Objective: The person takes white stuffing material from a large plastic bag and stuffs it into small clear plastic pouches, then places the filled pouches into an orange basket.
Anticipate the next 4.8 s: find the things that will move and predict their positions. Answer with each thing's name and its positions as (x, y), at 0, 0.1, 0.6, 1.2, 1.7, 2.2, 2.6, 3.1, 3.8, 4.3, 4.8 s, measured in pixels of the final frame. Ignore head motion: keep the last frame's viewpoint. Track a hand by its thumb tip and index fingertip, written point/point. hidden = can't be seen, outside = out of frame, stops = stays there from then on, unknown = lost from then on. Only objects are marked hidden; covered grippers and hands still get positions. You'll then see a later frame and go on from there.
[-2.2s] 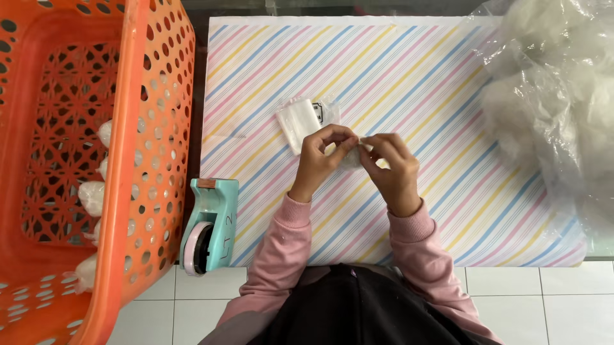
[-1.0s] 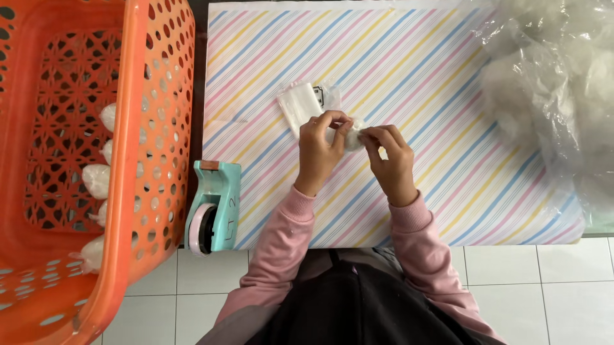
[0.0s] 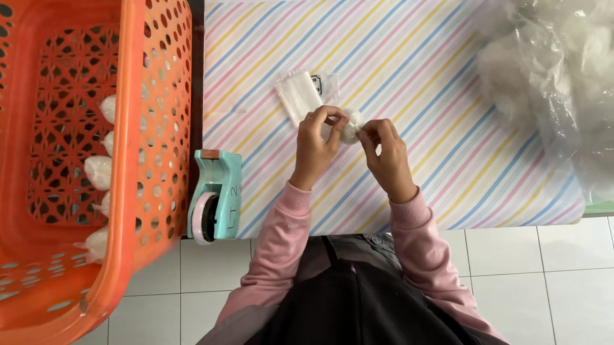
small stuffed plastic pouch: (350, 127) (351, 127) (351, 133) (347, 130) (346, 135) (347, 142) (349, 151) (354, 151) (352, 154) (353, 153) (356, 159)
left hand: (351, 117)/(346, 119) (354, 120)/(350, 120) (354, 124)/(346, 123) (342, 113)/(333, 118) (350, 137)/(343, 131) (351, 133)/(346, 130) (356, 139)/(350, 133) (354, 134)/(354, 131) (357, 143)/(356, 131) (360, 145)/(356, 138) (360, 142)/(357, 136)
right hand: (364, 129)/(366, 127) (366, 129)/(368, 128) (365, 132)/(363, 133) (349, 139)/(350, 148) (362, 137)/(364, 135) (358, 143)/(357, 136) (361, 137)/(359, 130) (353, 137)/(358, 129) (359, 139)/(354, 136) (360, 144)/(360, 138) (363, 139)/(361, 140)

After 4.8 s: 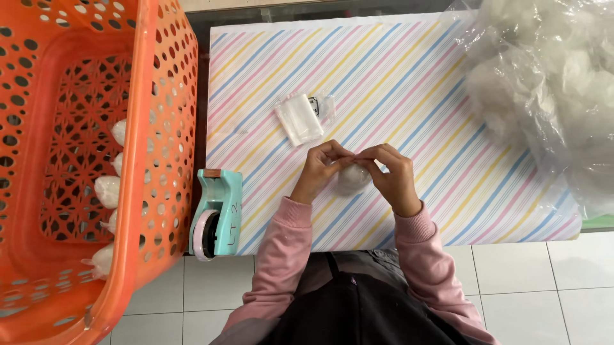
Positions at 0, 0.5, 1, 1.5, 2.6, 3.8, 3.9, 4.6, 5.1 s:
small stuffed plastic pouch: (353, 176) (355, 172) (353, 164) (353, 162) (273, 144) (143, 89) (149, 94) (150, 98) (147, 100)
left hand: (356, 160)/(354, 154) (358, 161)/(354, 158) (360, 152)/(354, 150) (360, 155)/(358, 140) (266, 116)/(253, 86) (188, 136)/(170, 117) (190, 136)/(171, 114) (179, 129)/(154, 112) (136, 114)/(117, 109)
right hand: (360, 157)/(358, 158) (363, 151)/(363, 152) (364, 152)/(360, 149) (364, 155)/(367, 141) (268, 144)/(275, 87) (157, 99)/(138, 88) (170, 101)/(145, 94) (146, 111)/(140, 97) (113, 91)/(113, 80)

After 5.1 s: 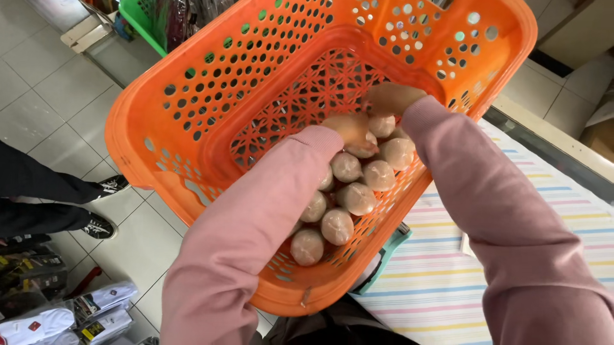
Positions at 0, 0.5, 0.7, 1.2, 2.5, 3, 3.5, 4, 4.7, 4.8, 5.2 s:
small stuffed plastic pouch: (381, 124) (414, 134) (433, 140) stops
pack of empty plastic pouches: (467, 244) (467, 244) (467, 244) (509, 228) (517, 241) (522, 244) (526, 244) (522, 241) (524, 242) (523, 242) (518, 241)
left hand: (378, 135)/(360, 115) (489, 85)/(508, 93) (560, 141)/(569, 135) (486, 213)/(496, 203) (485, 237)/(504, 226) (506, 269)/(515, 248) (503, 257)/(509, 246) (497, 258)/(510, 247) (498, 259)/(510, 249) (497, 257)/(508, 248) (480, 241)/(493, 236)
right hand: (362, 97)/(365, 88) (505, 92)/(512, 78) (576, 147)/(579, 133) (480, 224)/(498, 207) (502, 258)/(498, 255) (510, 257)/(508, 256) (501, 255)/(502, 253) (506, 259)/(506, 257) (510, 259)/(508, 258) (508, 259)/(508, 257) (503, 261)/(503, 261)

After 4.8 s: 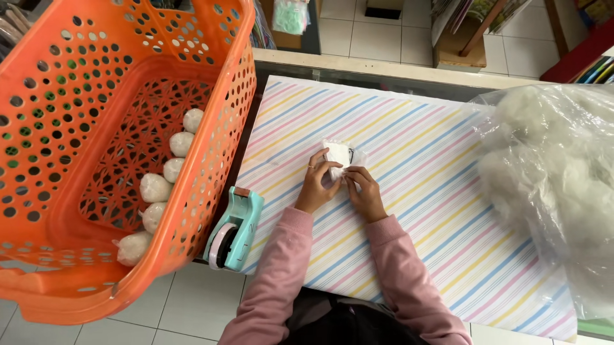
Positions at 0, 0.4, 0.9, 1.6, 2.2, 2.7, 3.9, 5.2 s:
single empty clear pouch: hidden hidden (341, 176) (350, 205) (347, 211) (345, 215) (364, 172) (359, 183)
left hand: (340, 180)/(339, 168) (328, 175)/(330, 166) (340, 179)/(335, 162) (327, 181)/(331, 162) (333, 177)/(352, 164) (355, 182)/(359, 169) (372, 198)/(368, 185) (355, 181)/(348, 162)
right hand: (343, 177)/(342, 175) (337, 180)/(336, 180) (346, 180)/(342, 177) (391, 175)/(388, 173) (373, 177)/(372, 175) (372, 177)/(368, 176) (368, 191)/(371, 192) (370, 192)/(374, 179)

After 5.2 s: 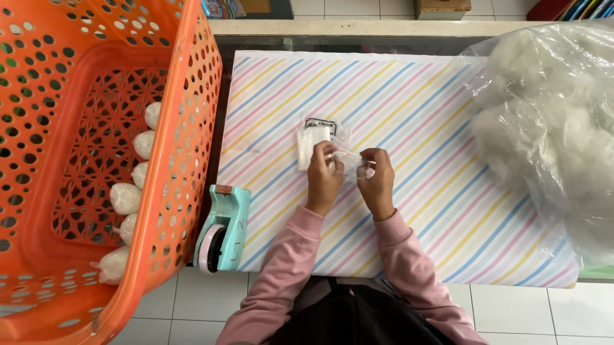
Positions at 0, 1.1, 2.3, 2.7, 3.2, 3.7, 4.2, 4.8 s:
single empty clear pouch: (347, 161) (355, 157) (353, 145) stops
large wad of white stuffing: hidden hidden hidden hidden hidden (509, 118) (500, 136) (487, 164)
left hand: (343, 160)/(332, 141) (344, 160)/(347, 158) (341, 160)/(348, 157) (347, 164)/(352, 159) (342, 164)/(344, 159) (413, 189)/(413, 183) (474, 150)/(465, 135) (488, 171)/(488, 161)
right hand: (359, 169)/(362, 155) (365, 163)/(370, 160) (363, 162)/(360, 152) (360, 162)/(368, 149) (363, 161)/(369, 153) (479, 135)/(498, 111) (487, 151)/(496, 132) (511, 160)/(516, 138)

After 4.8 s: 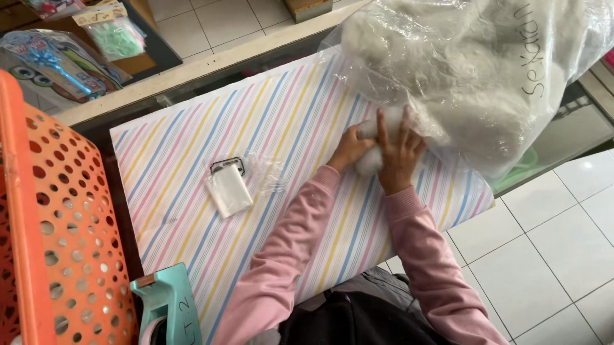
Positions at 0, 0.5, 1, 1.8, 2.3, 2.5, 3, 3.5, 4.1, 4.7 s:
large wad of white stuffing: (380, 137) (377, 150) (384, 154) (384, 166) (377, 135) (368, 157) (315, 163) (290, 169) (291, 172) (287, 183)
small tuft of white stuffing: hidden hidden hidden hidden hidden hidden (385, 120) (379, 121) (416, 107) (390, 136)
left hand: (385, 141)/(383, 131) (374, 111)/(385, 128) (384, 105)/(392, 113) (394, 113)/(403, 120) (355, 112)/(354, 124) (356, 134)/(357, 133) (310, 176)/(310, 144) (277, 167)/(274, 152) (278, 179)/(284, 162) (276, 182)/(276, 163)
right hand: (394, 126)/(386, 108) (378, 141)/(388, 122) (396, 129)/(404, 122) (374, 150)/(380, 135) (379, 133)/(378, 119) (384, 134)/(384, 124) (324, 195)/(321, 143) (369, 136)/(366, 136) (397, 116)/(405, 121) (301, 193)/(296, 171)

